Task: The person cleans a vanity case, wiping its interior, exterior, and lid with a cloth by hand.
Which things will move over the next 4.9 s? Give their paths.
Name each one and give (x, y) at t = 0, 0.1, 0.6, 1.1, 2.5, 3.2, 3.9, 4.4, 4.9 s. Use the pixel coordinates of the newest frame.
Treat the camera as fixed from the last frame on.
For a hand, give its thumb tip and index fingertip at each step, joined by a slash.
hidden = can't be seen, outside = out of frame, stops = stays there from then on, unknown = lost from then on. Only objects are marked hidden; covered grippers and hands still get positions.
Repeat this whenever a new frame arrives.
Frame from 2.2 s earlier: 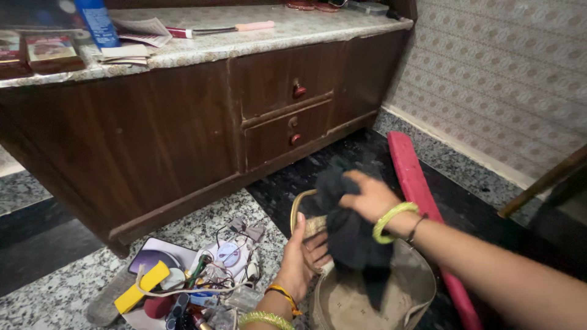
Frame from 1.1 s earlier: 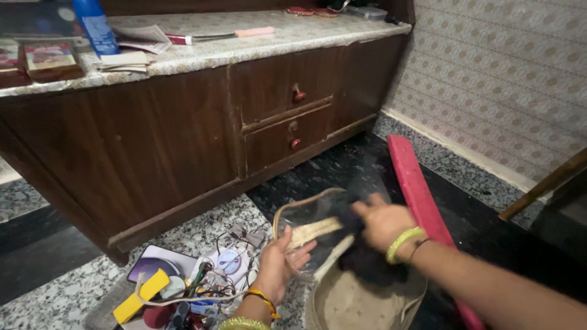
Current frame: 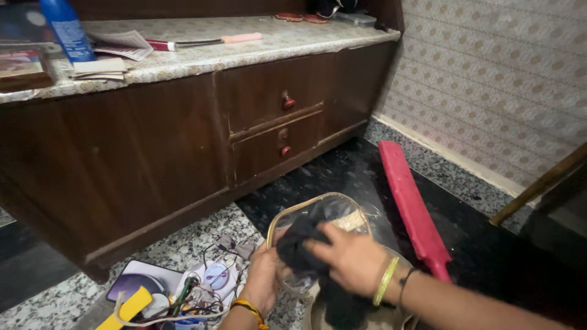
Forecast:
beige vanity case with clear lid: (344, 280) (346, 283) (353, 275) (354, 285) (374, 289) (321, 250) (334, 252) (346, 256) (329, 255)
black cloth: (319, 258) (325, 265) (380, 230) (364, 237) (401, 222) (351, 273) (332, 281) (345, 305) (320, 301)
left hand: (286, 245)/(295, 227) (284, 251)/(293, 228) (288, 252)/(293, 230) (295, 249)/(296, 222) (361, 278)/(363, 268) (323, 239)/(333, 220) (333, 241)/(350, 215) (355, 259)/(373, 231) (315, 241)/(330, 217)
right hand: (337, 273)/(310, 244) (343, 275)/(316, 253) (380, 217)/(373, 189) (371, 221)/(356, 204) (411, 193)/(407, 171) (348, 266)/(343, 233) (331, 268)/(322, 259) (341, 275)/(340, 262) (321, 282)/(307, 247)

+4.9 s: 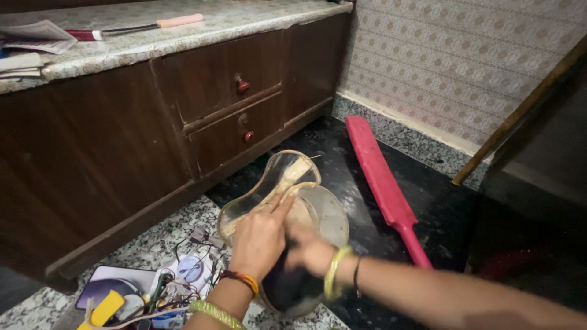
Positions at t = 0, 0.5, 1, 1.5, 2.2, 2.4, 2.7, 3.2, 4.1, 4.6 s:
beige vanity case with clear lid: (292, 234) (279, 239) (281, 231) (282, 231) (271, 233) (266, 213) (283, 190) (294, 238) (277, 230) (282, 217)
black cloth: (292, 280) (306, 239) (304, 243) (305, 278) (353, 275) (369, 283) stops
left hand: (276, 222)/(289, 197) (281, 228)/(300, 197) (286, 234)/(310, 191) (281, 222)/(301, 188) (265, 221)/(281, 187) (272, 207)/(287, 179) (306, 218)/(325, 191) (305, 264)/(329, 236) (237, 217)/(200, 234) (245, 212)/(238, 234)
right hand: (288, 261)/(273, 229) (321, 247)/(304, 216) (306, 259)/(307, 223) (292, 255)/(294, 248) (354, 266)/(345, 243) (323, 173)/(320, 195) (376, 135)/(343, 160) (347, 197)/(344, 213) (326, 202)/(326, 207) (331, 192)/(333, 200)

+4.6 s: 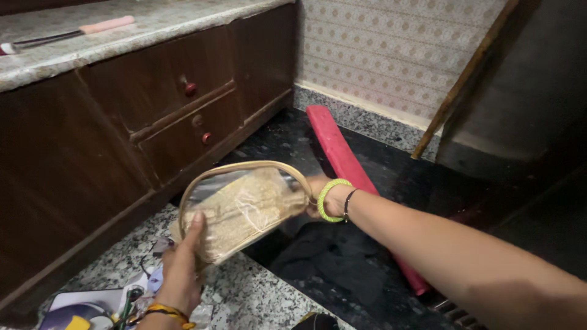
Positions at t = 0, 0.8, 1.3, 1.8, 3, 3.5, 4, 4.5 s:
beige vanity case with clear lid: (240, 215) (244, 181) (252, 172) (247, 179) (237, 218) (239, 213) (224, 165) (230, 170)
black cloth: (335, 261) (335, 261) (335, 261) (335, 261) (335, 261) (323, 257) (250, 270) (328, 209)
left hand: (196, 216)/(198, 239) (244, 234)/(183, 187) (244, 227)/(200, 192) (238, 229)/(204, 206) (201, 198)/(158, 182) (263, 269)/(254, 250) (238, 200)/(244, 194) (243, 213)/(248, 205)
right hand: (289, 184)/(291, 191) (303, 187)/(300, 168) (308, 184)/(308, 159) (303, 191)/(300, 164) (285, 172)/(286, 177) (328, 258)/(300, 230) (252, 320)/(223, 307) (339, 216)/(328, 196)

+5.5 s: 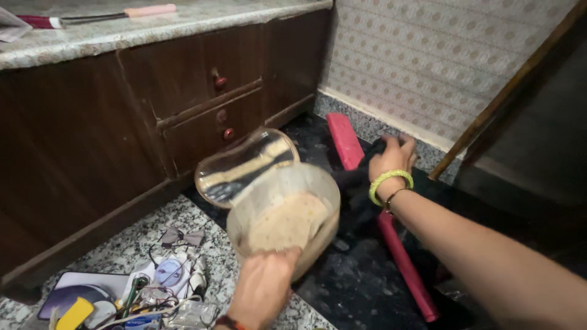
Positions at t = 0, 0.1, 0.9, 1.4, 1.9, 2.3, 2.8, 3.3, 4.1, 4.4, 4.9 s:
beige vanity case with clear lid: (281, 215) (287, 234) (279, 263) (281, 244) (283, 258) (279, 263) (291, 258) (290, 261) (301, 255) (289, 252) (285, 256)
black cloth: (362, 183) (363, 183) (285, 187) (261, 257) (252, 269) (278, 253) (258, 278) (290, 258) (280, 267) (262, 276) (214, 272)
left hand: (280, 273)/(292, 258) (283, 287)/(293, 273) (272, 187)/(255, 167) (233, 246)/(226, 224) (224, 248)/(231, 233) (225, 249)/(235, 233) (235, 244)/(238, 230) (246, 253)/(250, 235) (263, 248)/(261, 242) (244, 239)/(256, 237) (233, 250)/(248, 232)
right hand: (380, 156)/(383, 137) (374, 152)/(377, 130) (314, 139)/(305, 120) (276, 259)/(277, 226) (266, 306)/(242, 298) (310, 264)/(297, 248) (253, 273)/(251, 260) (303, 261)/(305, 251) (276, 246)/(280, 237) (292, 271)/(278, 269) (263, 274)/(240, 249)

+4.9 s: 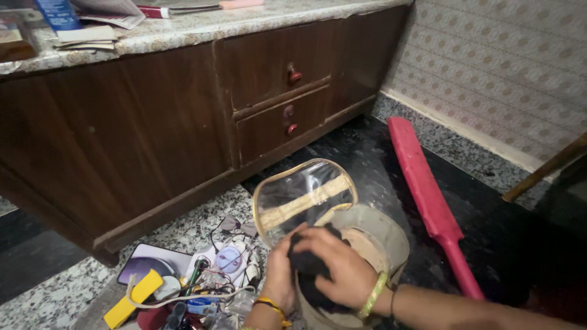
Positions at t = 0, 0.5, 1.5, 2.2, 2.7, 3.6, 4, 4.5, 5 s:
beige vanity case with clear lid: (344, 257) (345, 258) (356, 247) (342, 253) (347, 235) (344, 247) (343, 244) stops
black cloth: (316, 266) (327, 279) (348, 261) (356, 257) stops
left hand: (293, 241)/(306, 226) (315, 242)/(314, 229) (307, 224)/(317, 206) (309, 223)/(292, 219) (353, 261)/(348, 255) (341, 279)/(345, 278) (342, 287)/(347, 287) (341, 282)/(350, 268) (340, 278)/(358, 274)
right hand: (325, 272)/(306, 242) (319, 254)/(324, 235) (374, 290)/(342, 276) (391, 282)/(380, 264) (359, 268)/(354, 261) (369, 282)/(361, 271) (375, 287)/(372, 280) (382, 282)/(369, 267) (387, 282)/(379, 278)

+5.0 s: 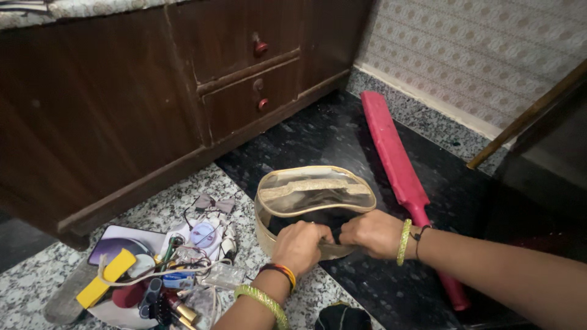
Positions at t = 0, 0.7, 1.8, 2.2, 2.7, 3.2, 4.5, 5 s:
beige vanity case with clear lid: (312, 215) (326, 224) (333, 242) (332, 247) (330, 245) (328, 244) (326, 251) (330, 251)
black cloth: (312, 220) (308, 229) (305, 280) (309, 230) (304, 274) (294, 268) (298, 245) (303, 267)
left hand: (312, 248)/(330, 243) (288, 209)/(274, 184) (281, 218)/(286, 188) (280, 219)/(286, 188) (283, 218)/(288, 184) (280, 216)/(285, 183) (279, 217)/(290, 189) (285, 221)/(288, 188)
right hand: (357, 248)/(349, 245) (311, 272)/(304, 220) (319, 286)/(296, 276) (318, 220)/(313, 210) (308, 279)/(305, 260) (314, 307)/(299, 266) (305, 260)/(304, 239) (299, 309)/(301, 266)

